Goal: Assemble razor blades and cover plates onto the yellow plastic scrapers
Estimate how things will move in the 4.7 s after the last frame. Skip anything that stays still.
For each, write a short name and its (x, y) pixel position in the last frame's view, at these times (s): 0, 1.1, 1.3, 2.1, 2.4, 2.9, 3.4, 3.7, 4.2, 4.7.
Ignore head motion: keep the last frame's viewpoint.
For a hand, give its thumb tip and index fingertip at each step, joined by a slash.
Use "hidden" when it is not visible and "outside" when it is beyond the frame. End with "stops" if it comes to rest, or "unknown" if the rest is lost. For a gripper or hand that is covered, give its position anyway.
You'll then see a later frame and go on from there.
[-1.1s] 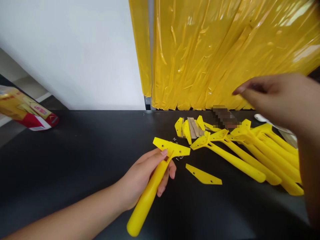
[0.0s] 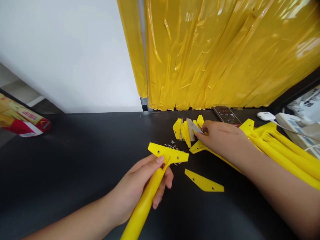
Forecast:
yellow plastic scraper handle: (152, 188) (150, 196) (148, 196) (149, 189) (153, 192) (151, 192) (150, 200) (152, 197) (148, 204) (145, 210)
silver razor blade: (195, 128) (182, 147) (180, 153) (189, 140) (191, 137) (180, 150) (173, 156) (172, 155) (169, 164) (169, 162)
small dark screwdriver: hidden (194, 142) (193, 146) (203, 132) (204, 130) (193, 143) (188, 150) (188, 151) (188, 161) (186, 161)
left hand: (164, 155)/(169, 178) (174, 168)/(169, 185) (174, 170)/(170, 185) (143, 145)/(172, 161) (154, 153)/(168, 167) (168, 160)/(173, 176) (173, 165)/(177, 170) (170, 162)/(174, 170) (170, 159)/(171, 175) (173, 160)/(170, 179)
right hand: (197, 131)/(206, 135) (182, 148)/(181, 151) (179, 156)/(177, 153) (189, 138)/(189, 137) (190, 136)/(193, 137) (181, 150)/(183, 151) (174, 155)/(176, 158) (173, 156)/(176, 159) (173, 167)/(177, 170) (173, 165)/(176, 166)

